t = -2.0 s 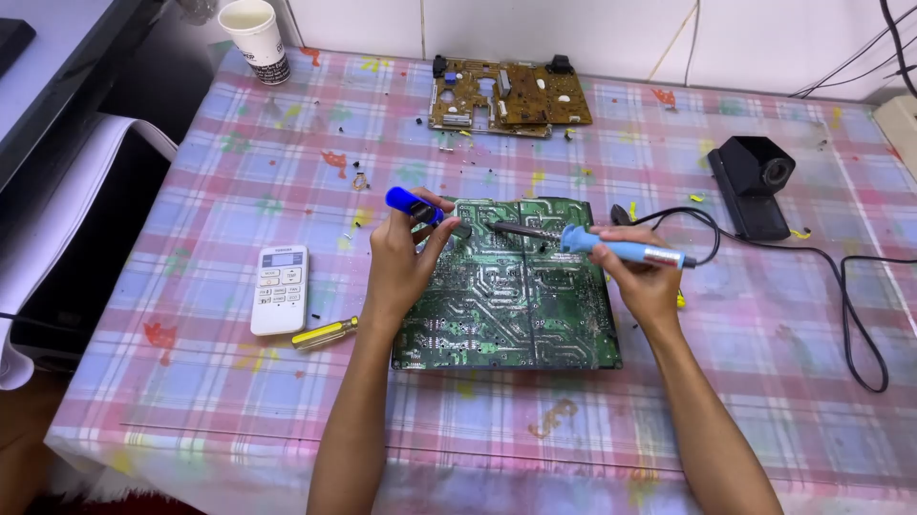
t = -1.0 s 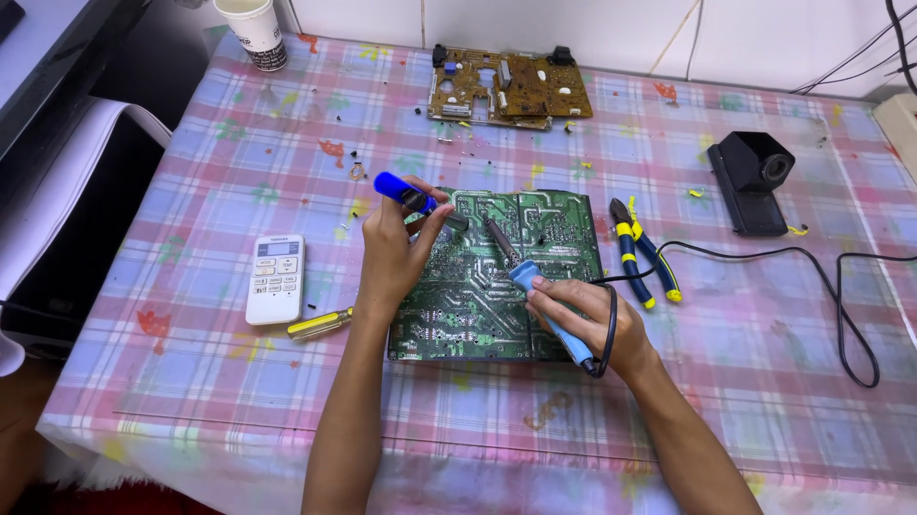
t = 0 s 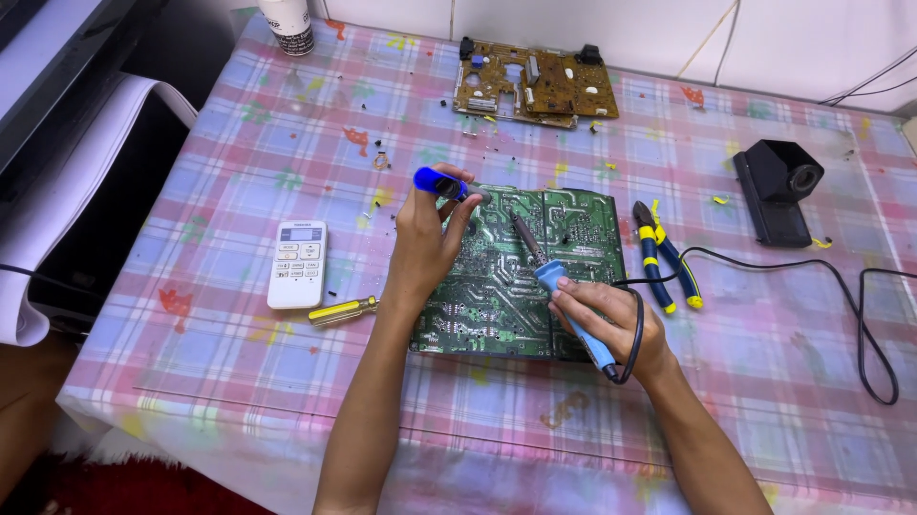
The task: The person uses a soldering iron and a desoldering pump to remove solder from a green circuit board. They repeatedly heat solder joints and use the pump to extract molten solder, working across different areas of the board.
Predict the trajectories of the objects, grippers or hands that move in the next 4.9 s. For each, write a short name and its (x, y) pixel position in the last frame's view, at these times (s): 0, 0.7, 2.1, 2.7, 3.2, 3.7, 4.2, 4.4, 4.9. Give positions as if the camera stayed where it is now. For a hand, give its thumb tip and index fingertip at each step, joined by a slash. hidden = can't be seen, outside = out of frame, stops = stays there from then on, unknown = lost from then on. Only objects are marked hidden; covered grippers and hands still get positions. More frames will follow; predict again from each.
light blue soldering iron: (557, 285) (558, 282) (586, 263) (588, 267) (569, 275) (600, 253) (605, 246) (611, 244) (645, 237)
blue and silver desoldering pump: (453, 190) (454, 189) (461, 189) (461, 188) (459, 190) (465, 193) (468, 193) (468, 194) (475, 198)
left hand: (479, 195)/(460, 177) (477, 197)/(458, 179) (480, 196)/(466, 176) (475, 195)/(463, 176) (475, 197)/(464, 177) (483, 199)/(469, 180) (483, 201)/(472, 180) (484, 200)/(471, 179) (489, 204)/(480, 184)
right hand: (557, 301)/(551, 299) (556, 299)/(550, 294) (593, 260)/(598, 265) (589, 275)/(595, 278) (566, 288)/(573, 289) (610, 246)/(614, 249) (611, 242)/(618, 241) (620, 239)/(626, 236) (655, 230)/(660, 230)

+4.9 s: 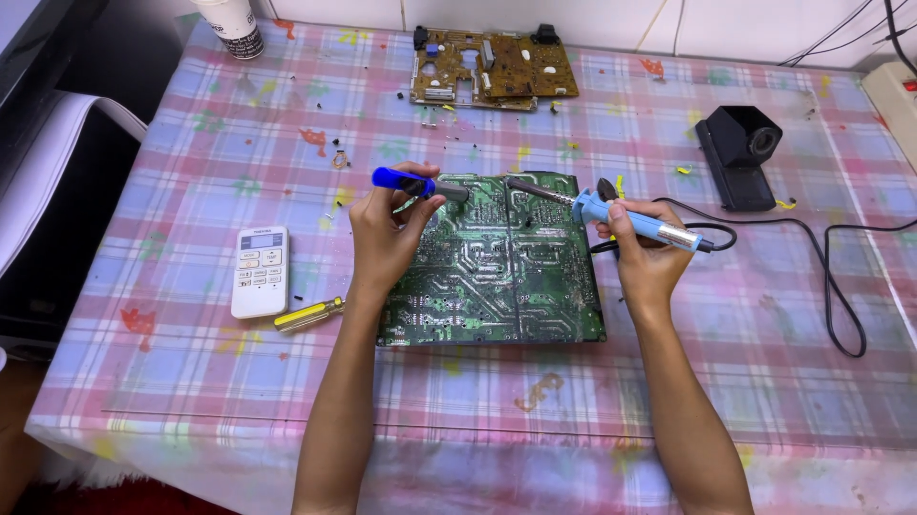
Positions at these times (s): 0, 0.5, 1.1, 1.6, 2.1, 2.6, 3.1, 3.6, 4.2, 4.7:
light blue soldering iron: (599, 212) (610, 209) (611, 208) stops
blue and silver desoldering pump: (424, 187) (425, 187) (431, 191) (432, 183) (428, 188) (369, 277) stops
left hand: (437, 192)/(425, 173) (440, 194)/(428, 175) (446, 195)/(435, 177) (451, 188)/(436, 170) (442, 188)/(442, 168) (352, 297)/(379, 290) (314, 467)/(299, 458) (310, 294)/(308, 286) unknown
right hand: (608, 204)/(614, 204) (616, 199)/(624, 201) (624, 198)/(630, 202) (623, 199)/(630, 202) (628, 197)/(633, 199) (637, 196)/(642, 198) (635, 196)/(642, 200) (636, 194)/(643, 198) (636, 193)/(645, 197) (633, 201)/(638, 199)

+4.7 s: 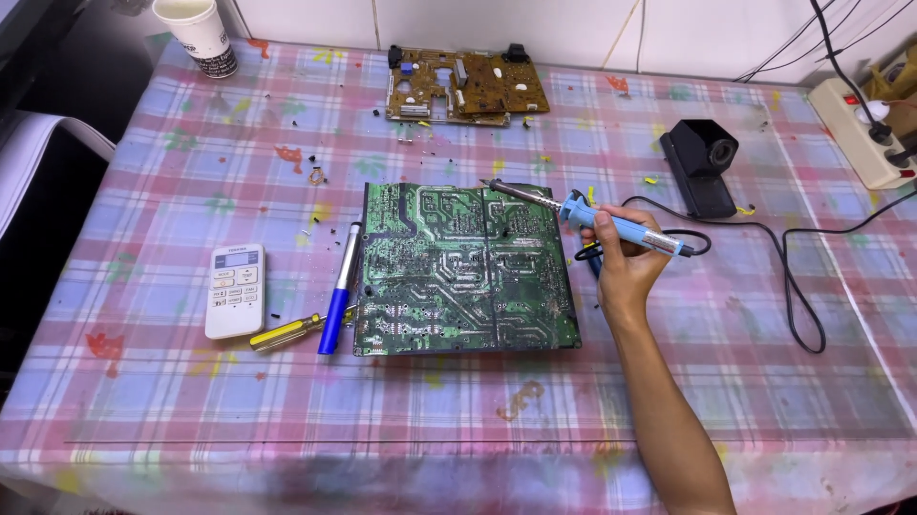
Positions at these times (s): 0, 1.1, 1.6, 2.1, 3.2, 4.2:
light blue soldering iron: (586, 216) (539, 241) (535, 231) (469, 177) (442, 164) (455, 170)
blue and silver desoldering pump: (341, 289) (337, 291) (321, 246) (305, 228) (313, 236) (320, 188)
left hand: (363, 502)/(360, 472) (328, 339)/(319, 308) (328, 210)/(317, 182) (292, 205)/(310, 191) (317, 224)/(285, 223) (343, 187)/(308, 170)
right hand: (600, 211)/(605, 210) (550, 236)/(554, 234) (544, 218)/(548, 221) (459, 175)/(461, 171) (434, 170)/(434, 156) (442, 172)/(450, 159)

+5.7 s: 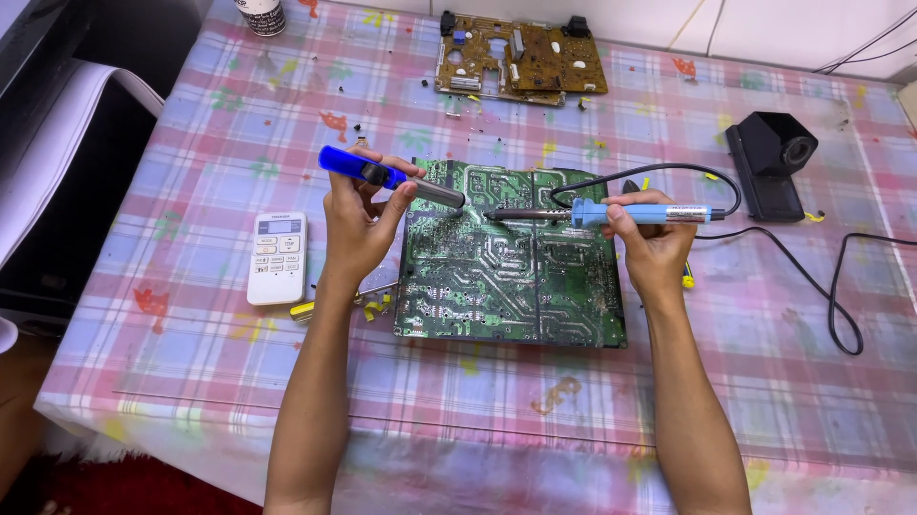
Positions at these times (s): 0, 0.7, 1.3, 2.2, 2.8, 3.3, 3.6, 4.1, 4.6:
light blue soldering iron: (596, 213) (596, 212) (601, 209) (576, 258) (540, 285) (553, 282) (559, 283) (566, 272) (566, 221)
left hand: (408, 184)/(377, 160) (409, 183)/(378, 161) (408, 185)/(377, 163) (407, 186)/(373, 165) (408, 188)/(374, 166) (412, 190)/(379, 168) (411, 190)/(376, 168) (407, 191)/(373, 167) (396, 183)/(359, 164)
right hand: (610, 205)/(613, 203) (609, 199)/(613, 199) (616, 196)/(617, 195) (577, 260)/(584, 257) (539, 296)/(544, 297) (552, 290)/(558, 293) (563, 283)/(569, 291) (567, 278)/(579, 284) (570, 204)/(576, 206)

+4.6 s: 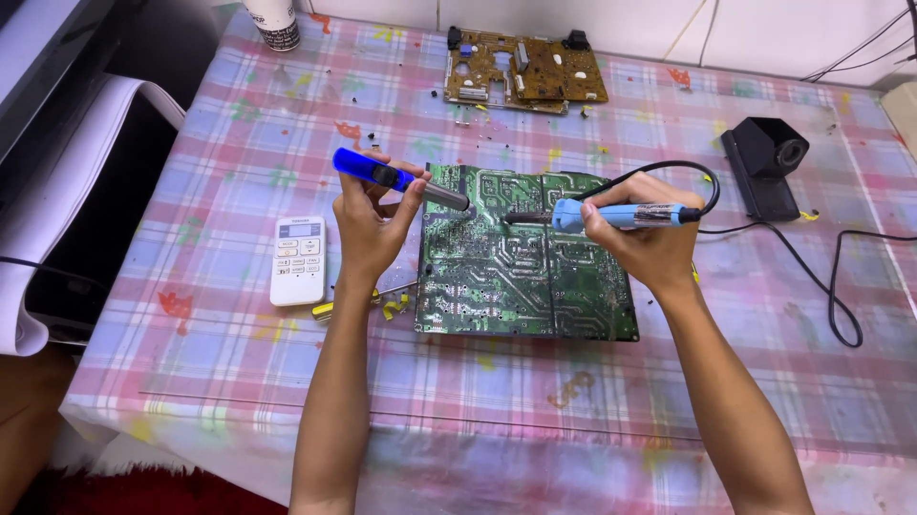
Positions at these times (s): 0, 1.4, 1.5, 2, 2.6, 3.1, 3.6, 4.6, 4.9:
light blue soldering iron: (582, 216) (537, 147) (537, 147) (537, 150) (538, 152) (539, 150) (539, 160) (536, 158) (598, 172)
blue and silver desoldering pump: (403, 180) (398, 180) (397, 180) (398, 180) (417, 187) (423, 192) stops
left hand: (420, 183)/(386, 164) (416, 178)/(383, 160) (413, 177)/(381, 161) (414, 179)/(381, 162) (433, 188)/(401, 169) (440, 194)/(408, 174) stops
right hand: (586, 200)/(591, 202) (526, 152)/(535, 149) (531, 154)/(531, 146) (528, 154)/(533, 147) (529, 160)/(541, 142) (523, 145)/(559, 148) (533, 175)/(535, 154) (526, 158)/(561, 159) (599, 158)/(610, 165)

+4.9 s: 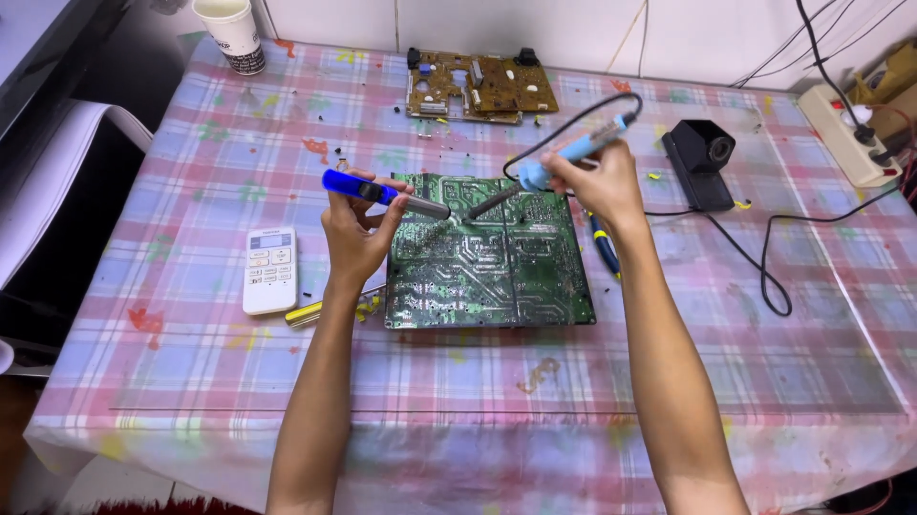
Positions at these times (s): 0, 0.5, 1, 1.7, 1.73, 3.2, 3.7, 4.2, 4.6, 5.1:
light blue soldering iron: (545, 169) (566, 207) (586, 200) (556, 215) (556, 215) (466, 149) (467, 149) (508, 154) (542, 175) (562, 201)
blue and silver desoldering pump: (388, 196) (405, 200) (440, 216) (391, 197) (391, 197) (343, 188) (358, 188) (390, 197) (398, 198) (401, 198)
left hand: (403, 197)/(372, 181) (421, 202)/(393, 185) (459, 218)/(440, 201) (411, 194)/(386, 185) (411, 194)/(387, 186) (363, 185)/(333, 175) (376, 188)/(344, 173) (408, 202)/(381, 182) (414, 204)/(388, 186) (417, 204)/(391, 186)
right hand: (545, 156)/(555, 162) (574, 195)/(579, 194) (598, 190)/(614, 169) (565, 204)/(569, 204) (565, 204)/(569, 205) (452, 146)/(465, 149) (454, 151)/(466, 146) (506, 143)/(504, 142) (549, 164)/(550, 156) (570, 190)/(571, 190)

